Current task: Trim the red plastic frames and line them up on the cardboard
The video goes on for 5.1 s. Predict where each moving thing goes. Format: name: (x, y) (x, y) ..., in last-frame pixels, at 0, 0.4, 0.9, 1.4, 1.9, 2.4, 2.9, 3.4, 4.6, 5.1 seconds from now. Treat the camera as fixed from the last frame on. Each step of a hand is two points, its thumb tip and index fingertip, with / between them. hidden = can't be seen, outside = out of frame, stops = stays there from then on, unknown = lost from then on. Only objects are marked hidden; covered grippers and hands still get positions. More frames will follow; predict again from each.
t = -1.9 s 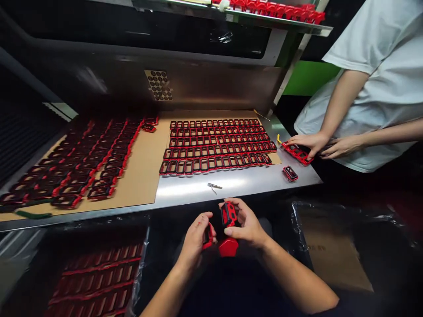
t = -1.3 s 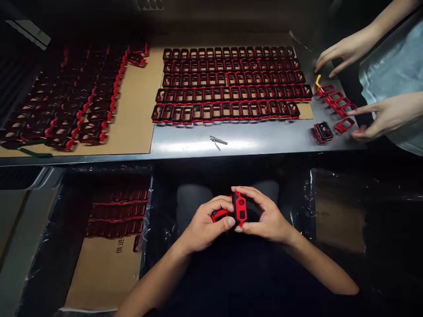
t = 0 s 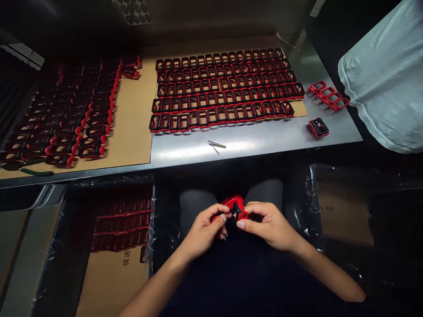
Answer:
red and black plastic frame: (238, 212) (238, 215) (235, 216) (234, 217) (235, 215) (235, 227) (232, 223) (224, 223) (223, 238) (224, 239)
red and black plastic frame: (220, 217) (224, 223) (222, 225) (219, 226) (220, 227) (220, 237) (218, 230) (211, 230) (210, 241) (210, 243)
left hand: (230, 213)/(230, 213) (246, 231)/(236, 206) (239, 231)/(232, 203) (231, 227)/(224, 197) (227, 227)/(217, 206) (233, 236)/(220, 218) (238, 237)/(216, 195) (230, 239)/(222, 204) (229, 245)/(216, 222) (230, 248)/(219, 224)
right hand: (236, 225)/(237, 225) (241, 222)/(233, 227) (252, 213)/(246, 210) (243, 225)/(235, 218) (230, 230)/(227, 217) (241, 228)/(232, 221) (239, 223)/(229, 223) (234, 222)/(229, 214) (229, 234)/(224, 243) (230, 237)/(226, 248)

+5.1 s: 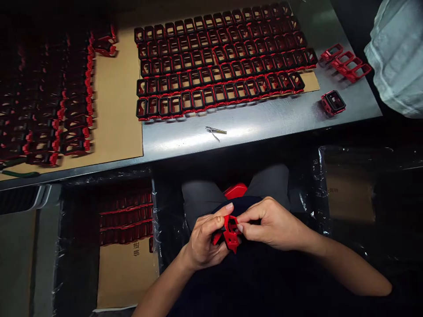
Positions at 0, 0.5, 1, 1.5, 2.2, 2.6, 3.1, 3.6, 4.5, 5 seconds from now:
red and black plastic frame: (231, 232) (227, 223) (229, 219) (233, 215) (233, 213) (235, 214) (238, 208) (212, 210) (144, 248) (144, 248)
red and black plastic frame: (217, 238) (215, 230) (216, 228) (219, 225) (218, 221) (221, 221) (224, 218) (191, 225) (166, 224) (240, 202)
left hand: (238, 240)/(225, 220) (238, 249)/(221, 206) (239, 247)/(223, 203) (243, 242)/(228, 202) (243, 239)/(228, 199) (245, 234)/(230, 199) (245, 229)/(232, 196) (194, 227)/(189, 204) (156, 217)/(162, 208) (235, 193)/(239, 182)
right hand: (237, 229)/(234, 241) (243, 221)/(236, 232) (234, 231)/(228, 226) (233, 233)/(233, 218) (238, 215)/(233, 215) (239, 219)/(232, 214) (238, 215)/(233, 206) (220, 224)/(201, 215) (215, 228)/(213, 216) (236, 222)/(240, 199)

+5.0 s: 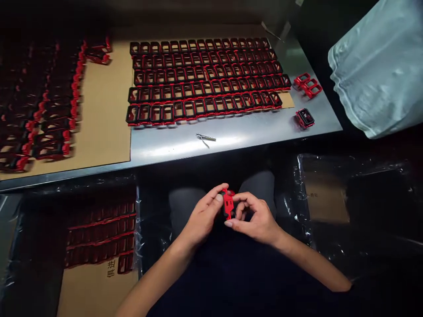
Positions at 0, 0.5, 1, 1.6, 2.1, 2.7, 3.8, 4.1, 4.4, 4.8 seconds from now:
red and black plastic frame: (229, 205) (224, 218) (223, 218) (222, 214) (224, 215) (222, 217) stops
left hand: (223, 196)/(228, 186) (225, 236)/(223, 191) (221, 228)/(223, 193) (232, 229)/(217, 192) (227, 227)/(220, 195) (223, 226)/(217, 204) (236, 238)/(214, 203) (231, 240)/(212, 204) (231, 241)/(212, 202) (230, 238)/(215, 201)
right hand: (225, 225)/(229, 203) (228, 241)/(223, 212) (232, 218)/(226, 226) (227, 228)/(221, 230) (232, 226)/(221, 212) (224, 227)/(215, 214) (228, 217)/(216, 217) (229, 216)/(215, 216) (229, 216)/(218, 208) (229, 217)/(222, 214)

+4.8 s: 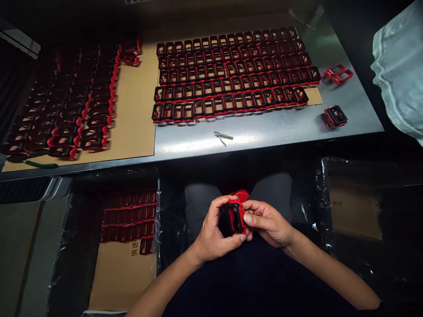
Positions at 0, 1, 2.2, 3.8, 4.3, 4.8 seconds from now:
red and black plastic frame: (235, 217) (225, 222) (227, 220) hidden hidden hidden
red and black plastic frame: (337, 115) (337, 115) (337, 115) (337, 115) (337, 115) (302, 137)
red and black plastic frame: (330, 119) (330, 119) (330, 119) (330, 119) (330, 119) (296, 136)
left hand: (244, 238)/(230, 200) (232, 244)/(209, 207) (233, 247)/(209, 212) unknown
right hand: (244, 217)/(236, 214) (228, 223)/(219, 221) (234, 202)/(234, 219) (231, 203)/(229, 204) (295, 148)/(288, 147) (289, 145)/(292, 130)

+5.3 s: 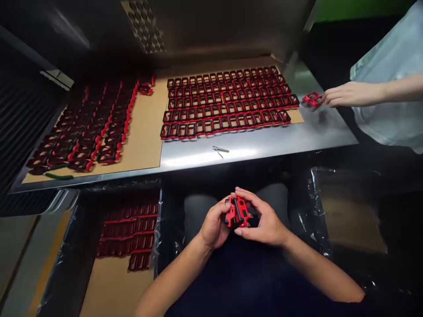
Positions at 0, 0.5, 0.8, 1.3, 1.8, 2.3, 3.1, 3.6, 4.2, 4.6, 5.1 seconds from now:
red and black plastic frame: (241, 211) (239, 216) (239, 218) (238, 222) (235, 213) (233, 219) (236, 226) (233, 224) (217, 222) (226, 231) (235, 234)
red and black plastic frame: (231, 214) (223, 231) (226, 224) (225, 227) (218, 226) (221, 227) (223, 233) (221, 229) (209, 231) (214, 240) (222, 239)
metal nail clipper: (220, 151) (220, 151) (220, 151) (220, 151) (220, 151) (220, 151) (220, 151) (220, 151) (220, 151) (239, 215) (249, 239)
left hand: (232, 203)/(239, 197) (231, 217)/(233, 216) (238, 225)/(233, 221) (238, 233)/(232, 223) (233, 230)/(226, 204) (240, 234)/(227, 200) (234, 233)/(215, 223) (247, 248)/(220, 201) (226, 238)/(215, 204) (231, 250)/(221, 210) (242, 261)/(232, 212)
right hand: (237, 228)/(234, 192) (240, 226)/(232, 198) (236, 236)/(233, 201) (243, 213)/(239, 224) (239, 230)/(235, 228) (237, 234)/(233, 236) (239, 234)/(232, 221) (240, 226)/(229, 225) (218, 173)/(223, 160) (242, 216)/(236, 208) (247, 253)/(248, 248)

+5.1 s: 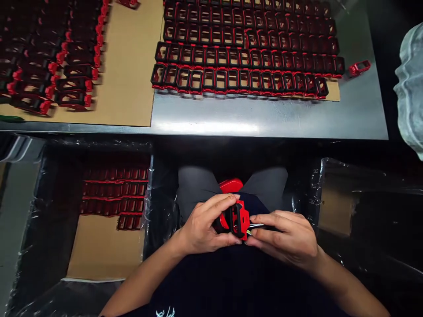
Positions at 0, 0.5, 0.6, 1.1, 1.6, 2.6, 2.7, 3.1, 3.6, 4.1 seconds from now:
red and black plastic frame: (241, 219) (244, 220) (244, 220) (236, 220) (208, 225) (241, 219) (240, 216) (242, 214) (233, 216) (90, 240)
red and black plastic frame: (224, 222) (226, 222) (225, 223) (221, 221) (199, 225) (224, 216) (223, 217) (221, 216) (215, 220) hidden
metal nail clipper: (255, 227) (257, 227) (257, 228) (251, 220) (237, 120) stops
left hand: (244, 246)/(241, 197) (244, 245)/(242, 199) (244, 246)/(241, 199) (236, 235)/(233, 197) (218, 245)/(206, 197) (239, 243)/(235, 199) (238, 243)/(236, 198) (224, 225)/(241, 196) (225, 217)/(240, 201) (97, 226)/(96, 227)
right hand: (251, 240)/(253, 236) (251, 241)/(251, 236) (252, 242)/(251, 238) (250, 226)/(249, 226) (236, 130)/(241, 126) (236, 244)/(235, 197) (235, 243)/(236, 196) (234, 234)/(234, 194) (235, 224)/(231, 194) (234, 200)/(231, 188)

